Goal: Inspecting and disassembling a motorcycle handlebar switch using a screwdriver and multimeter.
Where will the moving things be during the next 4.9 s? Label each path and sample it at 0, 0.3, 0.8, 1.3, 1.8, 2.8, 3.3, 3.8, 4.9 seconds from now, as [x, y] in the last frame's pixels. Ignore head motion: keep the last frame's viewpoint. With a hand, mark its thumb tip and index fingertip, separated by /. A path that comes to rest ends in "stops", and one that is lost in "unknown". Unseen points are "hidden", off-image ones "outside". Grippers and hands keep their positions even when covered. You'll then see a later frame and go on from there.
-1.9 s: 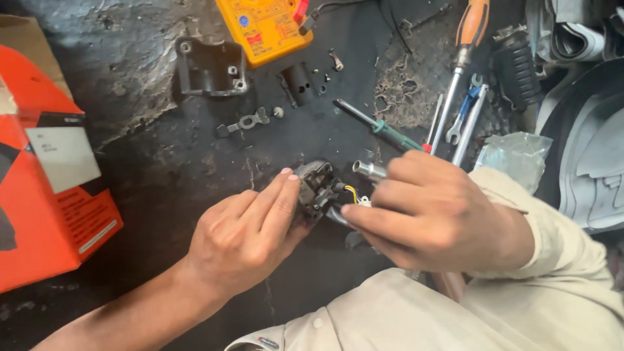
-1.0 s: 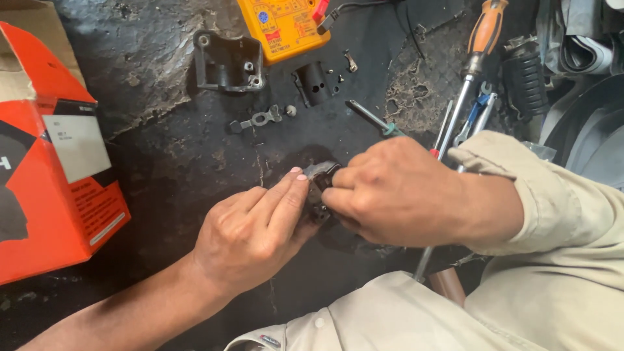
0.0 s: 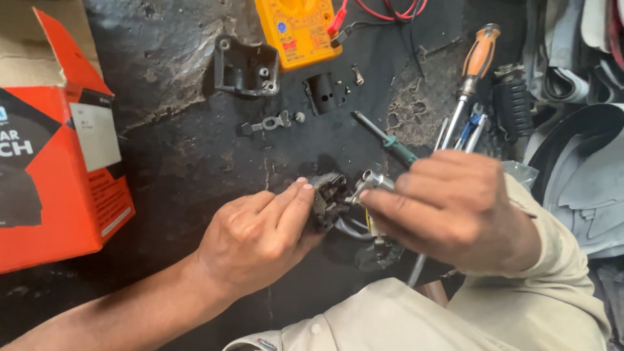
black handlebar switch housing with wiring: [327, 199] [334, 208] [324, 221] [316, 219] [317, 209] [327, 200] stops
green-handled screwdriver: [390, 141] [390, 141] hidden hidden hidden [392, 141] [439, 158] [400, 214] [367, 215]
small metal retaining bracket: [357, 193] [343, 145] [235, 157] [241, 151] [260, 155] stops
left hand: [305, 233]/[304, 187] [311, 241]/[310, 194] [308, 243]/[303, 214] [305, 235]/[294, 208] [302, 232]/[298, 192] [299, 231]/[307, 186] [302, 230]/[304, 184] [300, 231]/[305, 188] [300, 229]/[300, 188]
right hand: [372, 217]/[373, 195] [354, 161]/[360, 151] [257, 166]/[273, 159] [257, 159]/[267, 152] [272, 148]/[275, 138] [388, 151]/[395, 130] [434, 172]/[441, 138] [416, 228]/[424, 211] [385, 235]/[391, 213]

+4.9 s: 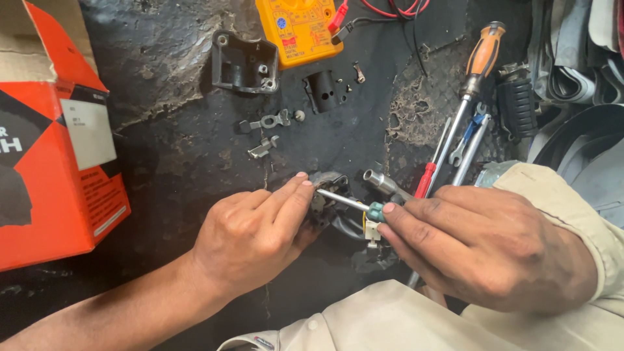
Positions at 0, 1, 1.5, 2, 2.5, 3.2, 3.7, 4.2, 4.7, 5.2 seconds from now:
black handlebar switch housing with wiring: [327, 197] [323, 201] [321, 206] [321, 206] [319, 207] [326, 210] [323, 209] [319, 208] stops
green-handled screwdriver: [373, 211] [326, 212] [331, 209] [334, 215] [318, 229] [361, 241] [339, 227] [346, 223] [334, 231] [348, 221]
left hand: [301, 225]/[303, 183] [311, 231]/[300, 193] [304, 242]/[292, 201] [304, 240]/[294, 196] [304, 240]/[287, 214] [308, 247]/[301, 194] [306, 244]/[299, 194] [305, 243]/[296, 198] [306, 241]/[294, 204] [304, 243]/[291, 203]
right hand: [390, 231]/[396, 209] [388, 247]/[355, 203] [399, 234]/[368, 180] [394, 259]/[362, 198] [381, 275]/[329, 242] [405, 273]/[352, 240] [372, 298]/[373, 213] [396, 256]/[347, 225] [403, 271]/[329, 250] [404, 259]/[335, 212]

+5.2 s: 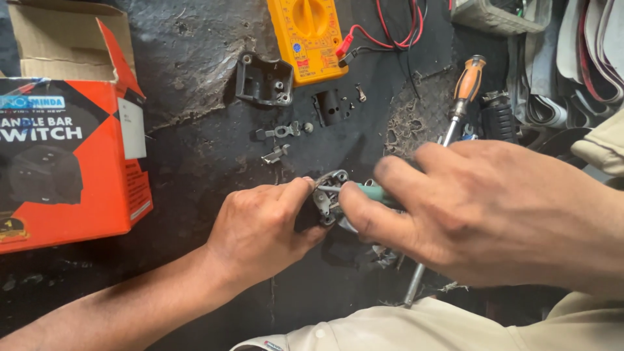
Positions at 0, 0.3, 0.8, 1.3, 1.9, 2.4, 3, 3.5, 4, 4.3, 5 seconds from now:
black handlebar switch housing with wiring: [330, 197] [330, 196] [332, 197] [331, 199] [333, 199] [336, 201] [337, 214] [334, 210] [330, 213] [329, 214] [336, 209]
green-handled screwdriver: [365, 192] [360, 191] [443, 125] [395, 137] stops
small silver screw: hidden hidden hidden hidden hidden [327, 208] [317, 172] [302, 172] stops
white plastic switch block: hidden hidden [323, 201] [323, 203] hidden hidden [334, 216] stops
left hand: [318, 232]/[308, 193] [319, 232]/[308, 194] [319, 232]/[307, 198] [323, 232]/[310, 188] [323, 238]/[318, 198] [325, 235]/[319, 199] [327, 243]/[320, 198] [326, 234]/[315, 196] stops
right hand: [413, 228]/[352, 188] [403, 222]/[360, 188] [460, 142]/[464, 111] [411, 181]/[417, 164] [334, 217]/[341, 204] [335, 217]/[336, 205] [328, 178]/[327, 165] [351, 214]/[347, 198] [344, 229]/[334, 214] [339, 229]/[336, 213] [363, 217]/[356, 201]

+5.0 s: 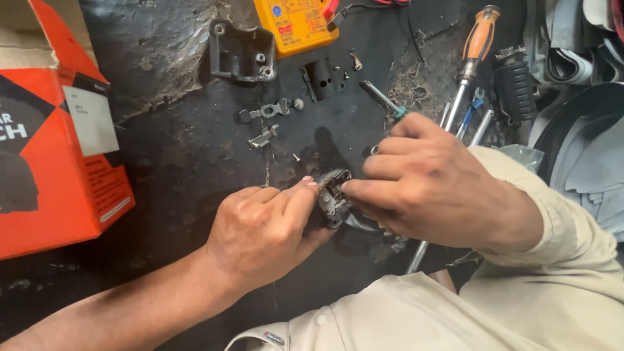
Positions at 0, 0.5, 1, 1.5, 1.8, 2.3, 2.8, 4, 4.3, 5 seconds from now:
black handlebar switch housing with wiring: [332, 197] [326, 201] [326, 200] [326, 198] [325, 198] [328, 198] [326, 199] [327, 197] [326, 196] [314, 194]
white plastic switch block: [328, 200] [328, 204] [326, 202] [326, 200] [325, 202] [327, 200] [328, 200] [335, 204] [335, 205] [329, 187]
left hand: [322, 222]/[309, 185] [319, 230]/[308, 186] [318, 223]/[306, 191] [314, 230]/[305, 191] [314, 225]/[305, 188] [316, 229]/[307, 184] [316, 227]/[307, 186] [312, 228]/[306, 192] [309, 230]/[305, 194] [316, 225]/[303, 183]
right hand: [361, 206]/[352, 189] [356, 200]/[361, 193] [354, 202]/[364, 196] [349, 209]/[362, 200] [351, 211]/[359, 200] [349, 205]/[365, 197] [346, 210]/[352, 196] [351, 219]/[357, 203] [352, 219]/[354, 202] [347, 188]/[350, 172]

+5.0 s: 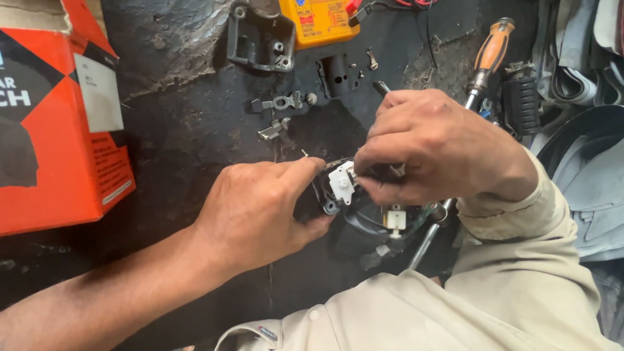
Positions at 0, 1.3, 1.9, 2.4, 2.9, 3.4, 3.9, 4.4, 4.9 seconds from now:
white plastic switch block: [342, 182] [339, 186] [354, 184] [363, 186] [352, 165] [347, 177] [347, 177] [347, 177] [345, 189]
left hand: [326, 219]/[317, 175] [326, 219]/[330, 166] [327, 215]/[327, 167] [318, 217]/[327, 164] [333, 206]/[338, 157] [327, 210]/[326, 156] [320, 214]/[324, 157] [317, 214]/[324, 157] [313, 210]/[318, 155]
right hand: [361, 184]/[367, 169] [357, 186]/[360, 171] [369, 189]/[376, 176] [376, 190]/[386, 176] [378, 179]/[379, 155] [374, 196]/[389, 186] [380, 202]/[397, 202] [382, 208]/[390, 191] [361, 200]/[354, 170]

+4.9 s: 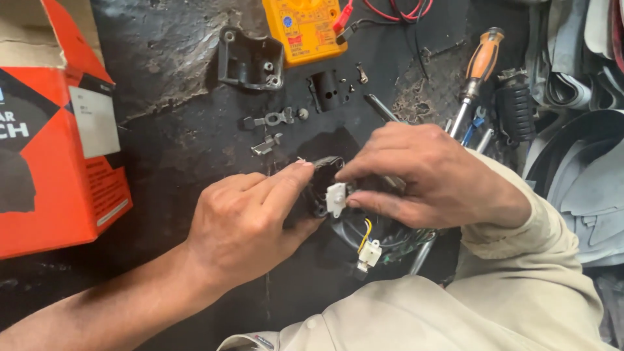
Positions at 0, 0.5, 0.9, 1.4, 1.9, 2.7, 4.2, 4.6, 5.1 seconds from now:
white plastic switch block: [336, 198] [348, 214] [346, 222] [342, 211] [330, 205] [334, 203] [357, 220] [351, 229] [350, 236]
left hand: [307, 218]/[308, 166] [306, 219]/[307, 169] [312, 214]/[308, 170] [302, 218]/[306, 169] [290, 202]/[298, 172] [294, 215]/[304, 171] [318, 215]/[297, 169] [317, 219]/[298, 169] [322, 226]/[303, 173]
right hand: [352, 208]/[344, 179] [364, 221]/[361, 198] [361, 234]/[361, 214] [343, 217]/[350, 194] [309, 208]/[313, 191] [352, 243]/[352, 181] [373, 227]/[382, 208] [376, 232]/[377, 216] [376, 237]/[381, 219]

